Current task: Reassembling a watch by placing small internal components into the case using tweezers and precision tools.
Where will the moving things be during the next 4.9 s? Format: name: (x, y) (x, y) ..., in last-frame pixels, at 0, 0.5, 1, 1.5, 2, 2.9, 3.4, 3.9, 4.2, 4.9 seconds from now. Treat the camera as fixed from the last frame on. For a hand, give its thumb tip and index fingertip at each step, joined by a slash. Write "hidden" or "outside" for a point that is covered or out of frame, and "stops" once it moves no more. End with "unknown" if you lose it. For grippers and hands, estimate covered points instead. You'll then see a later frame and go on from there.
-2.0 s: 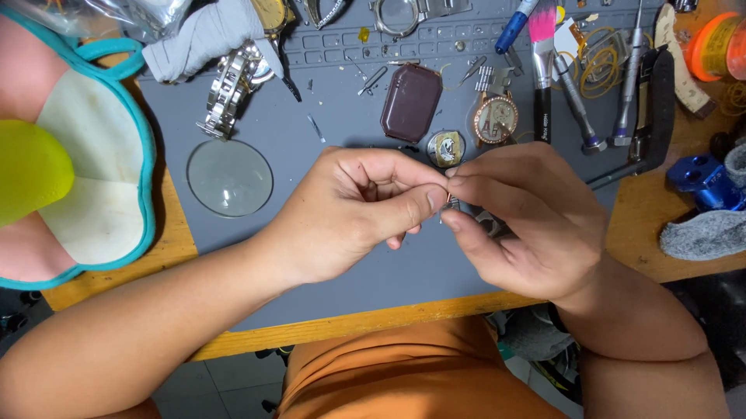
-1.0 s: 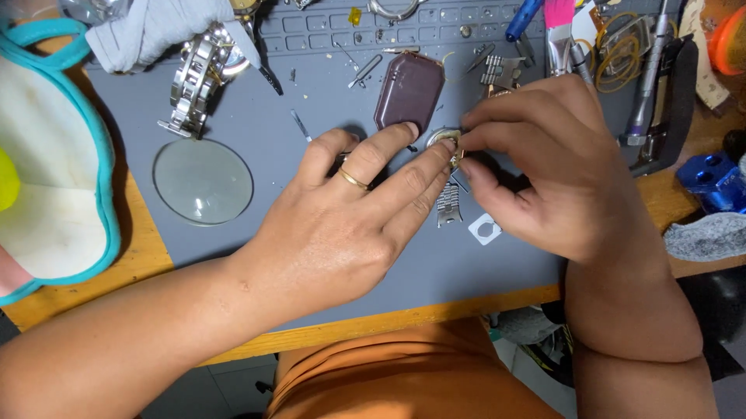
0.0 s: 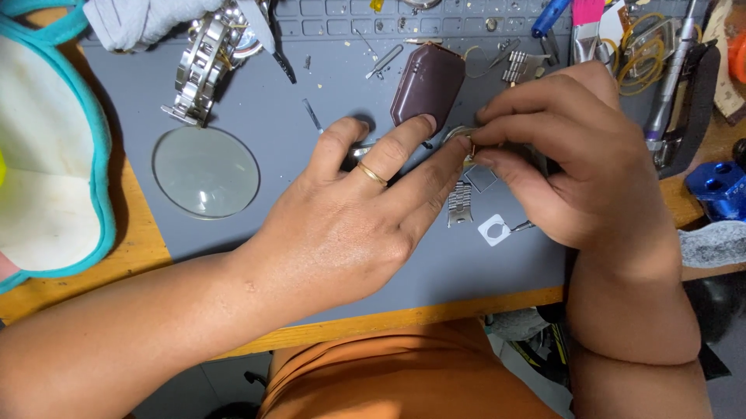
right hand: (473, 145)/(477, 139) (481, 143)/(476, 138) (472, 148)/(479, 140) (470, 147)/(486, 142) (474, 150)/(489, 146) (493, 142)/(477, 142) (479, 150)/(482, 144) (482, 150)/(486, 146) (478, 150)/(489, 147) (487, 150)/(485, 143)

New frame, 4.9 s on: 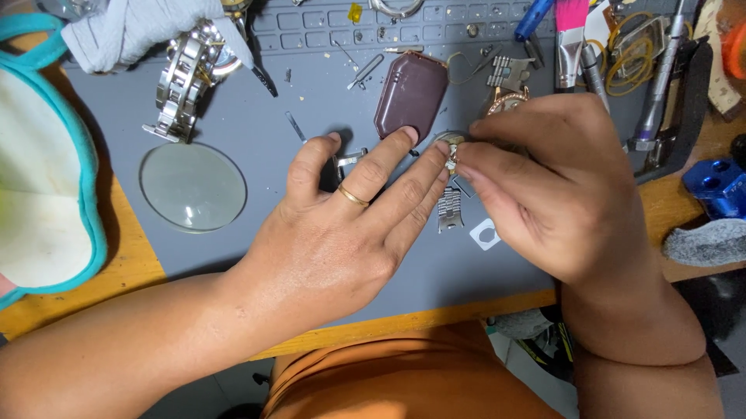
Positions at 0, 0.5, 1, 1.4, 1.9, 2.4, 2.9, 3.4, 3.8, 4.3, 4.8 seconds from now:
small watch movement with dial: (451, 155) (470, 151) (474, 149) (469, 149) (465, 145) (462, 145) (467, 148) (466, 153) (465, 154) (465, 154) (464, 163)
left hand: (406, 212)/(440, 172) (415, 207)/(452, 169) (418, 203)/(458, 163) (421, 202)/(455, 163) (417, 204)/(455, 160) (419, 201)/(453, 158) (423, 205)/(454, 167) (426, 209)/(454, 167) (420, 213)/(450, 177) (432, 205)/(441, 168) (432, 198)/(442, 165)
right hand: (464, 160)/(461, 153) (523, 136)/(504, 134) (535, 136)/(495, 137) (488, 153)/(488, 137) (470, 150)/(476, 139) (472, 152)/(473, 146) (475, 153)/(478, 150) (470, 172)/(492, 125) (457, 173)/(485, 128) (452, 177)/(481, 124) (461, 177)/(481, 137)

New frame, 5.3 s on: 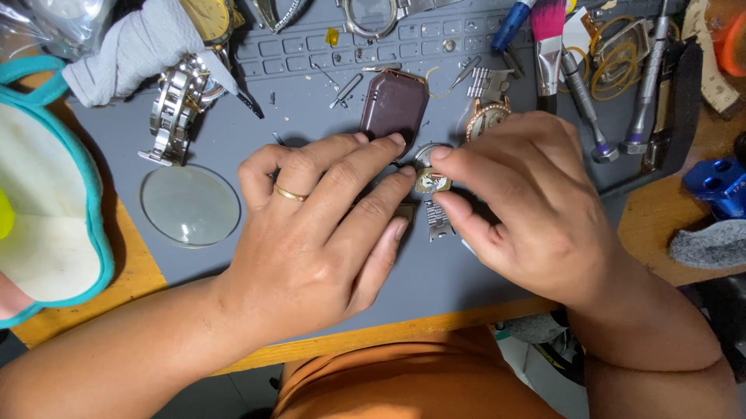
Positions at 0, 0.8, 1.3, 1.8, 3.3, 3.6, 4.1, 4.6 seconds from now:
small watch movement with dial: (431, 182) (428, 247) (410, 245) (412, 250) (428, 284) (401, 241) (409, 226) (410, 224)
metal tweezers: hidden (519, 177) (519, 177) (519, 177) (519, 177) (519, 177) (544, 181) (708, 141)
left hand: (402, 215)/(407, 174) (418, 266)/(439, 253) (412, 258)/(425, 256) (404, 257)/(424, 257) (402, 285)/(428, 264) (392, 244)/(409, 232) (402, 231)/(415, 223) (405, 227)/(414, 225)
right hand: (439, 187)/(445, 158) (442, 265)/(497, 285) (423, 262)/(461, 292) (421, 263)/(477, 306) (476, 286)/(483, 255) (672, 115)/(674, 78) (532, 194)/(546, 166) (641, 160)/(666, 116)

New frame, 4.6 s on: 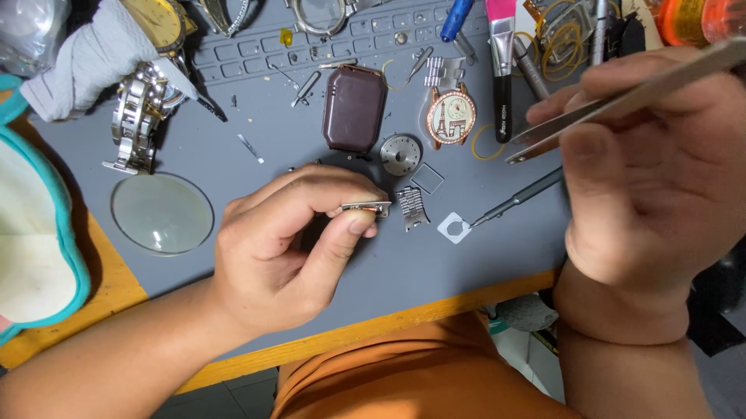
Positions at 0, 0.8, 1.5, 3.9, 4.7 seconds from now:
small watch movement with dial: (366, 207) (383, 276) (386, 280) (373, 288) (381, 292)
metal tweezers: (624, 102) (508, 318) (520, 319) hidden (516, 317)
left hand: (360, 209)/(371, 208) (365, 290)/(384, 258) (366, 294)/(390, 263) (364, 302)/(377, 267) (364, 299)/(381, 272)
right hand: (569, 126)/(591, 85) (491, 353)/(513, 331) (479, 312)/(493, 287) unknown

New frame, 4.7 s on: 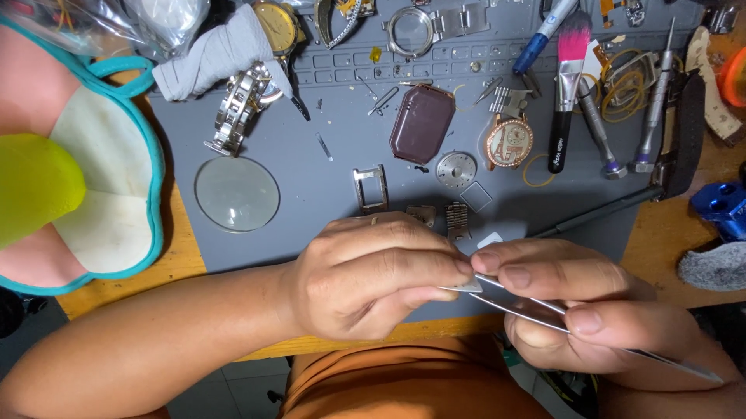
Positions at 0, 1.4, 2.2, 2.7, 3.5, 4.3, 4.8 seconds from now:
small watch movement with dial: (463, 285) (466, 282) (457, 296) (456, 296) (457, 290) (454, 282) (455, 270)
metal tweezers: (583, 328) (561, 320) (544, 334) (551, 337) (557, 341) (600, 349) (573, 320)
left hand: (447, 288)/(463, 267) (448, 286)/(463, 263) (458, 300)/(460, 273) (461, 309)/(464, 278) (453, 301)/(463, 275) (448, 288)/(456, 265) (447, 278)/(457, 252)
right hand: (521, 337)/(575, 328) (527, 359)/(558, 334) (610, 386)/(550, 357) (538, 374)/(554, 349) (573, 390)/(565, 359) (562, 356)/(604, 329) (503, 282)/(525, 267)

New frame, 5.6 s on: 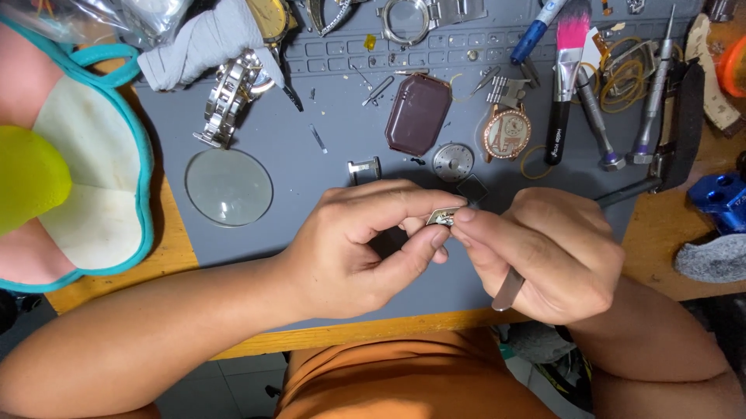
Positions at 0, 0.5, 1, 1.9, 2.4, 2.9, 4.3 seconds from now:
small watch movement with dial: (444, 216) (442, 214) (444, 207) (444, 228) stops
metal tweezers: (513, 283) (495, 262) (518, 239) (565, 247) (586, 284) (571, 286) (551, 279)
tiny watch crown with stem: hidden hidden (468, 223) (484, 233) (493, 239) (473, 244) (456, 238)
left hand: (440, 231)/(461, 204) (438, 227)/(457, 198) (436, 224)/(450, 205) (434, 231)/(453, 214) (430, 241)/(450, 219) (428, 235)/(450, 214) (433, 242)/(461, 215)
right hand: (465, 229)/(467, 211) (469, 218)/(468, 206) (481, 220)/(483, 215) (504, 209)/(502, 215) (499, 231)/(503, 241) (481, 238)/(485, 243) (458, 228)/(465, 228)

